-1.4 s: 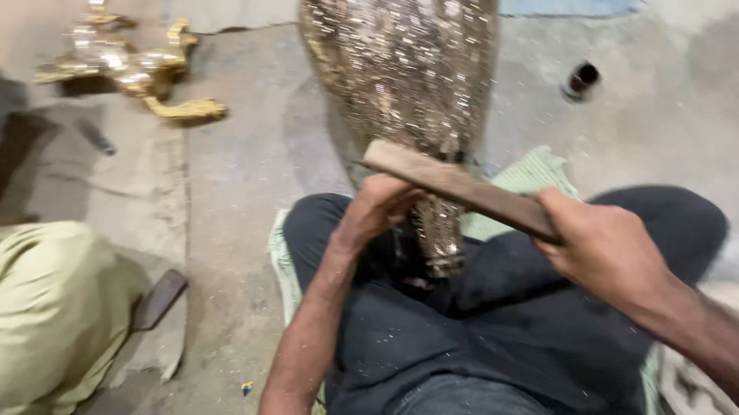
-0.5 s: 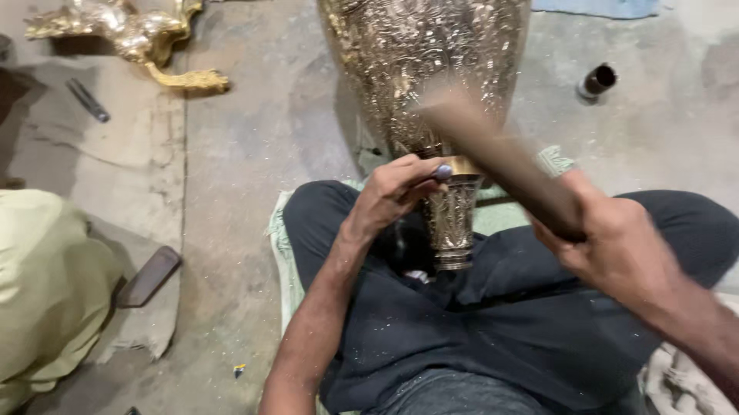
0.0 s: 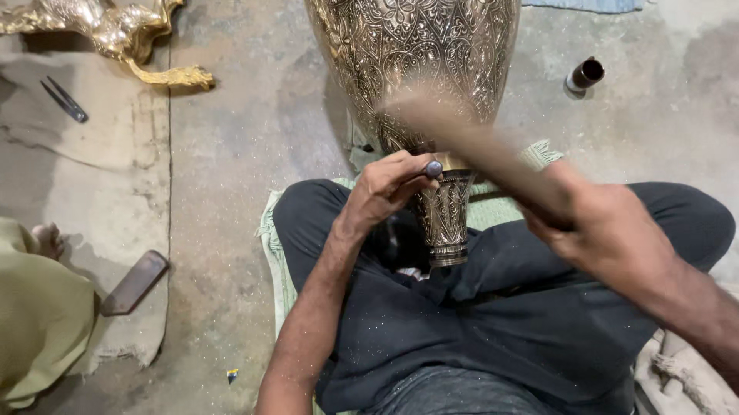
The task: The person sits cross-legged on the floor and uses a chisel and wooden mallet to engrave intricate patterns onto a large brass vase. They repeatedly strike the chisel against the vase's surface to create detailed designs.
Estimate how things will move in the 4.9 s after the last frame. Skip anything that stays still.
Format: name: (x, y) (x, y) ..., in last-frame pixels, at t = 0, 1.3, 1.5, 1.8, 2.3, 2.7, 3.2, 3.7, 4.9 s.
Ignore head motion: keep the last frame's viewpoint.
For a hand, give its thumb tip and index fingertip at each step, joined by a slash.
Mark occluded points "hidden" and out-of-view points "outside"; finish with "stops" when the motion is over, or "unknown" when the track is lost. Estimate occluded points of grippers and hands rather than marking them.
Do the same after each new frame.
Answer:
wooden mallet stick: (485, 156) (455, 168) (465, 166) (449, 179) (436, 167) (427, 196) (435, 194) (437, 192) (514, 327)
dark metal chisel: (430, 169) hidden hidden hidden hidden hidden hidden hidden (350, 169)
left hand: (428, 186)/(432, 167) (418, 190)/(430, 175) (424, 192)/(429, 176) (416, 197)/(428, 177) (406, 191)/(417, 178) (407, 191)/(415, 178) (410, 193)/(415, 182) (413, 191)/(418, 183) (364, 164)/(348, 155)
right hand: (531, 226)/(549, 196) (534, 229)/(545, 200) (532, 226)/(543, 201) (524, 231)/(531, 201) (525, 225)/(532, 202) (532, 227)/(536, 206) (527, 224)/(531, 206) (534, 213)/(536, 196) (446, 276)/(448, 238)

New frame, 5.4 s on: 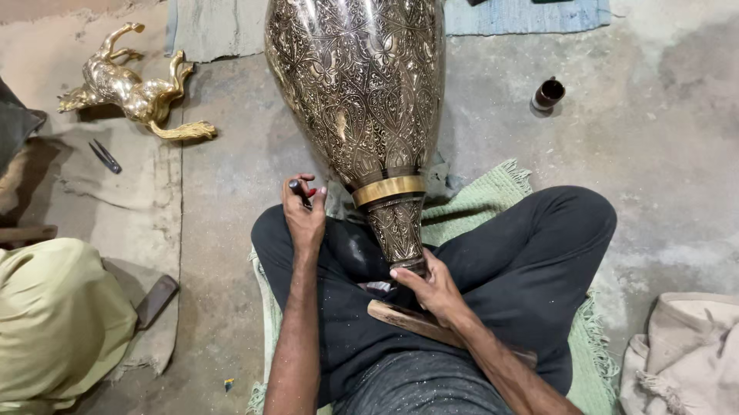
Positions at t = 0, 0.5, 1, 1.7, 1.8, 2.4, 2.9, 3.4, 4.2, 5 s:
wooden mallet stick: (448, 334) (448, 334) (448, 334) (612, 268) (651, 264) (531, 239) (524, 222) (511, 218) (508, 204) (497, 197)
dark metal chisel: (303, 195) (297, 192) (262, 187) (408, 140) (425, 143) (446, 178) stops
large engraved brass vase: (365, 101) (362, 119) (367, 130) stops
left hand: (321, 190)/(309, 191) (317, 191)/(300, 175) (276, 176)/(268, 173) (403, 159)/(411, 117) (421, 163)/(432, 126) (444, 185)/(457, 168) (443, 194)/(463, 171) (440, 193)/(460, 172) (442, 193)/(462, 170) (442, 184)/(457, 167)
right hand: (394, 272)/(398, 249) (394, 292)/(397, 270) (515, 335)/(494, 312) (633, 337)/(617, 303) (624, 335)/(608, 298) (526, 285)/(517, 263) (506, 279)/(504, 264) (494, 274)/(496, 262) (491, 270)/(495, 261) (499, 257)/(502, 247)

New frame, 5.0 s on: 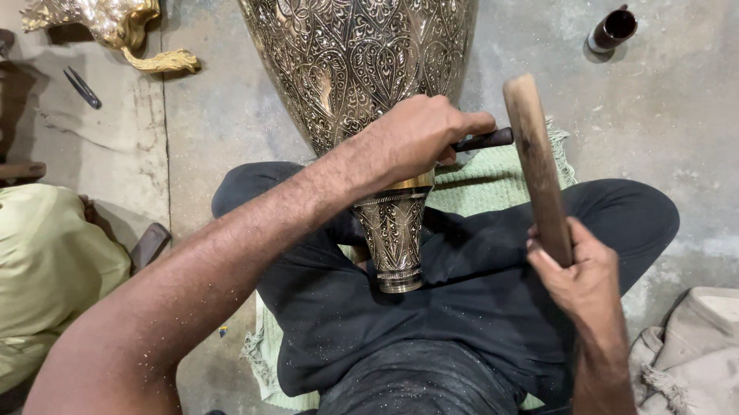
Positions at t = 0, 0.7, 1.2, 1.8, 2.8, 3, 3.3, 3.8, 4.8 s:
wooden mallet stick: (539, 173) (557, 158) (563, 161) (596, 146) (553, 143) (539, 150) (600, 141) (672, 135) (548, 138)
right hand: (528, 241)/(535, 229) (531, 232)/(540, 227) (533, 232)/(540, 223) (536, 227)/(546, 217) (532, 220)/(544, 215) (530, 220)/(545, 213) (532, 219)/(546, 211) (535, 215)/(552, 208) (539, 216)/(557, 207)

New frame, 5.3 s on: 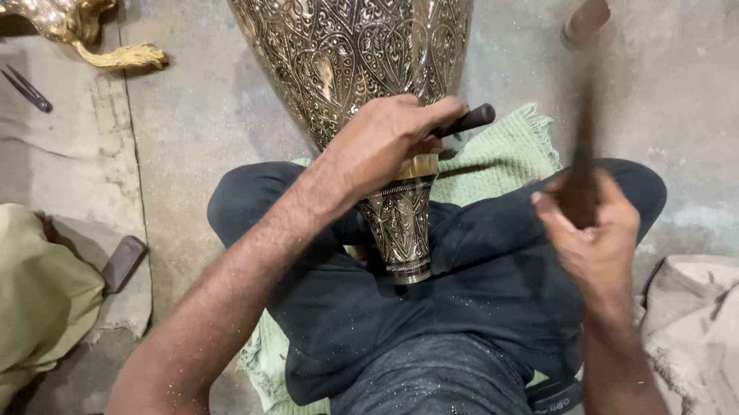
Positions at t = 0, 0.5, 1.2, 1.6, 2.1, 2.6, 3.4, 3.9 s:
wooden mallet stick: (585, 115) (653, 120) (651, 113) (547, 118) (593, 117) (640, 115) (623, 120) (546, 129)
dark metal chisel: (462, 121) (461, 122) (455, 121) (455, 122) (455, 119) (452, 120) (450, 109) (447, 111)
left hand: (447, 137)/(464, 110) (444, 135)/(462, 112) (440, 134)/(460, 107) (434, 135)/(457, 111) (432, 135)/(456, 107) (431, 138)/(454, 105) (432, 139)/(444, 107) (429, 137)/(439, 102)
right hand: (534, 198)/(551, 193) (534, 194)/(553, 188) (533, 196)/(553, 188) (530, 198)/(547, 194) (536, 196)/(553, 191) (537, 193)/(554, 191) (541, 191)/(560, 186) (545, 196)/(566, 182)

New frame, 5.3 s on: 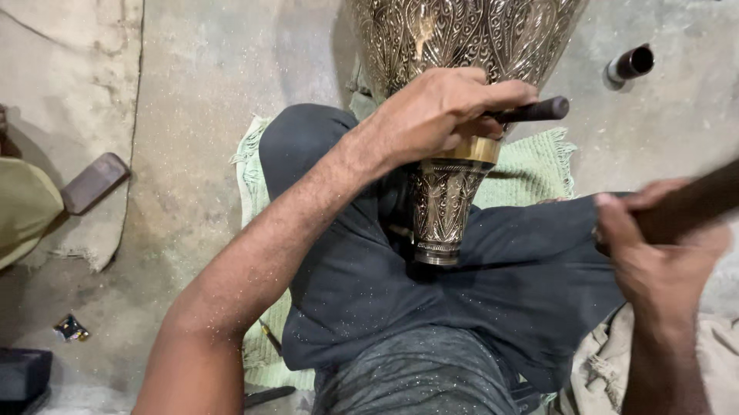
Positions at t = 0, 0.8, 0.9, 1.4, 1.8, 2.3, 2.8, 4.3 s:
wooden mallet stick: (699, 202) (614, 121) (709, 183) (700, 203) (650, 130) (681, 140) (701, 154) (716, 137)
dark metal chisel: (525, 112) (514, 116) (515, 116) (514, 113) (513, 113) (512, 111) (509, 113) (495, 104)
left hand: (492, 125)/(525, 98) (494, 133)/(526, 93) (487, 135)/(523, 92) (489, 131)/(517, 93) (486, 128)/(515, 92) (480, 127)/(515, 90) (484, 127)/(510, 95) (474, 125)/(497, 88)
right hand: (592, 206)/(618, 203) (607, 200)/(633, 189) (613, 192)/(641, 185) (609, 196)/(631, 193) (613, 208)/(639, 212) (623, 209)/(639, 207) (616, 213)/(648, 195) (616, 207)/(627, 177)

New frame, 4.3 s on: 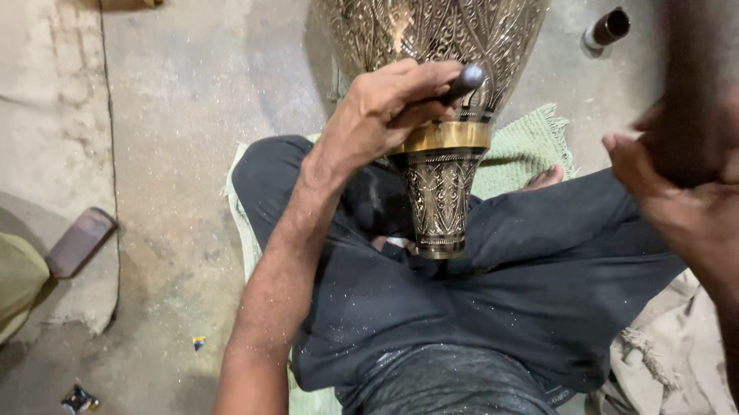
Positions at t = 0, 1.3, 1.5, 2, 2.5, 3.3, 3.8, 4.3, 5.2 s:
wooden mallet stick: (693, 81) (669, 91) (619, 87) (590, 92) (594, 94) (560, 97) (507, 85) (501, 76) (426, 75)
dark metal chisel: (460, 85) (443, 85) (442, 89) (437, 94) (432, 94) (424, 97) (421, 97) (418, 96) hidden
left hand: (443, 110)/(458, 68) (435, 109)/(451, 74) (437, 117)/(447, 75) (434, 119)/(447, 85) (430, 115)/(442, 94) (422, 113)/(435, 100) (421, 108)/(430, 100) (419, 111)/(428, 98) (424, 105)/(424, 97)
right hand: (603, 170)/(608, 137) (594, 156)/(606, 135) (595, 149)/(611, 115) (583, 162)/(593, 117) (548, 137)/(552, 93) (565, 164)/(581, 130) (565, 164)/(573, 131) (559, 154)/(571, 124) (572, 163)/(578, 130)

